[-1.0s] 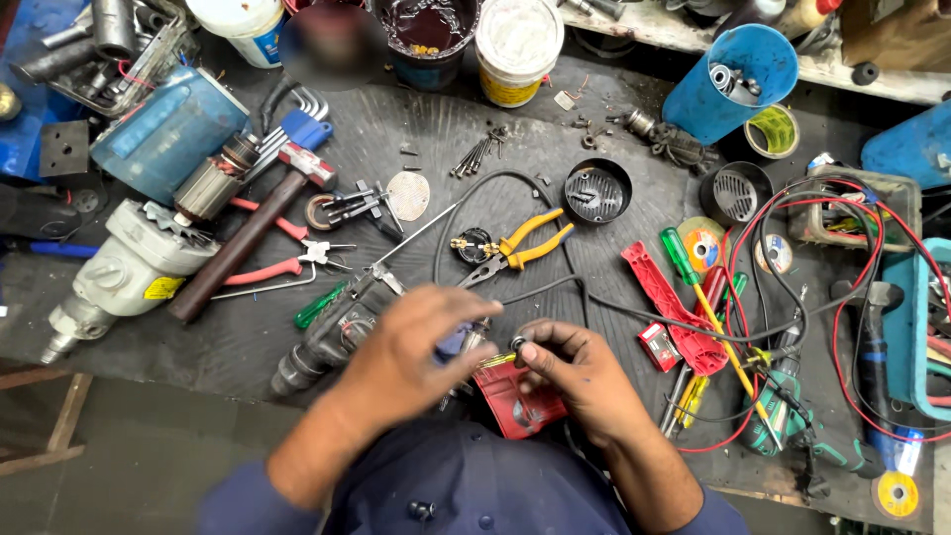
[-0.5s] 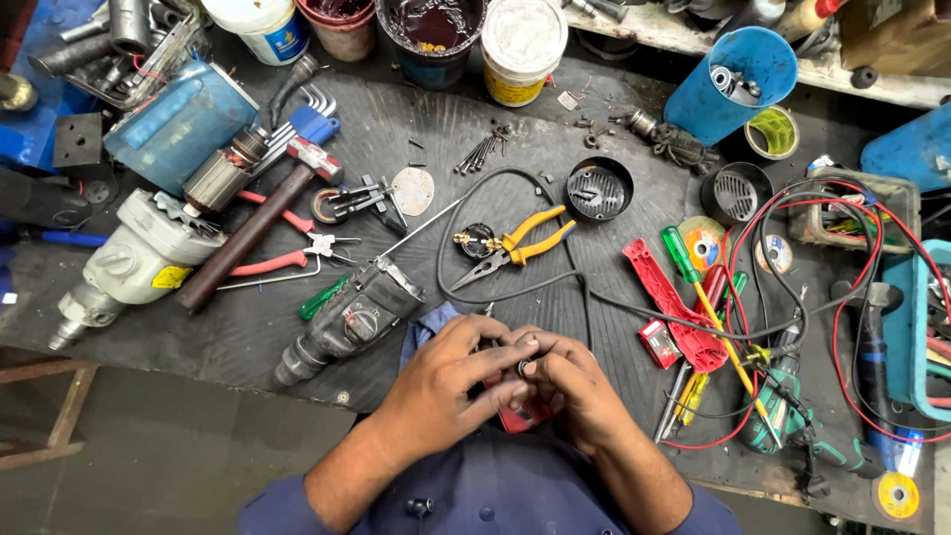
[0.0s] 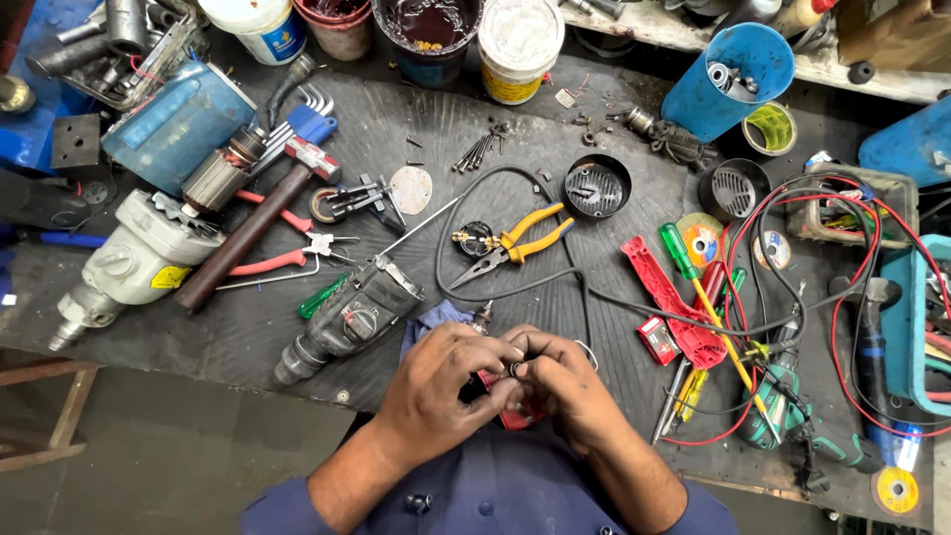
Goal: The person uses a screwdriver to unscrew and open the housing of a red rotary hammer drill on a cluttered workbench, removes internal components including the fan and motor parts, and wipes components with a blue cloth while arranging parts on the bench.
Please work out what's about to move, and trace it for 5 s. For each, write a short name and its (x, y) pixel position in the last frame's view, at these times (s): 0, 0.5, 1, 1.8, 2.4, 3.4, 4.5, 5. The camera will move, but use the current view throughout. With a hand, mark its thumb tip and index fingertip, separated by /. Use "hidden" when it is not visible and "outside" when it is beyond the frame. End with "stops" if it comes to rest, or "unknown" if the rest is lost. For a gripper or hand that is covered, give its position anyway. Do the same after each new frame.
small metal ball bearing: (513, 370) (512, 370) hidden hidden (531, 303) stops
motor armature with black fan: (480, 320) (480, 320) (480, 320) (506, 339) (500, 446) (353, 421) (355, 500) (393, 502)
blue cloth: (432, 321) (432, 321) (432, 321) (354, 404) (449, 429) (325, 389) (235, 316) (235, 316)
left hand: (510, 384)/(489, 363) (513, 383)/(488, 355) (444, 364)/(439, 348) (353, 388)/(352, 369) (457, 416)/(470, 377) (354, 422)/(371, 384) (361, 524)/(355, 465) (387, 519)/(388, 471)
right hand: (527, 369)/(508, 365) (524, 370)/(503, 365) (528, 319)/(537, 309) (529, 362)/(509, 321) (518, 417)/(490, 428) (413, 447)/(404, 454) (438, 534)/(429, 462) (451, 531)/(442, 452)

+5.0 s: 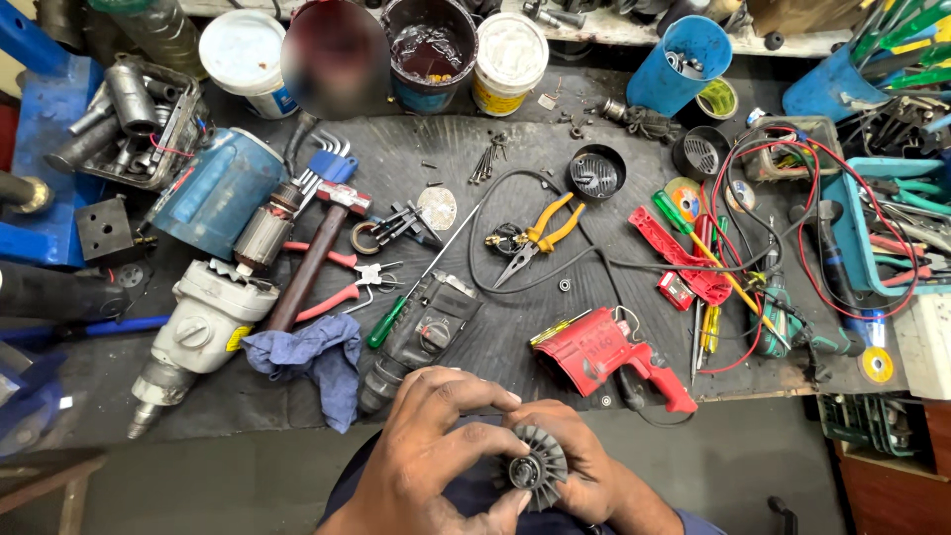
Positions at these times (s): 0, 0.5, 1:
motor armature with black fan: (530, 467) (532, 412) (571, 297)
left hand: (512, 491)/(509, 447) (497, 435)/(487, 401) (458, 407)/(454, 375)
right hand: (549, 496)/(512, 436) (535, 438)/(536, 390) (581, 315)/(576, 282)

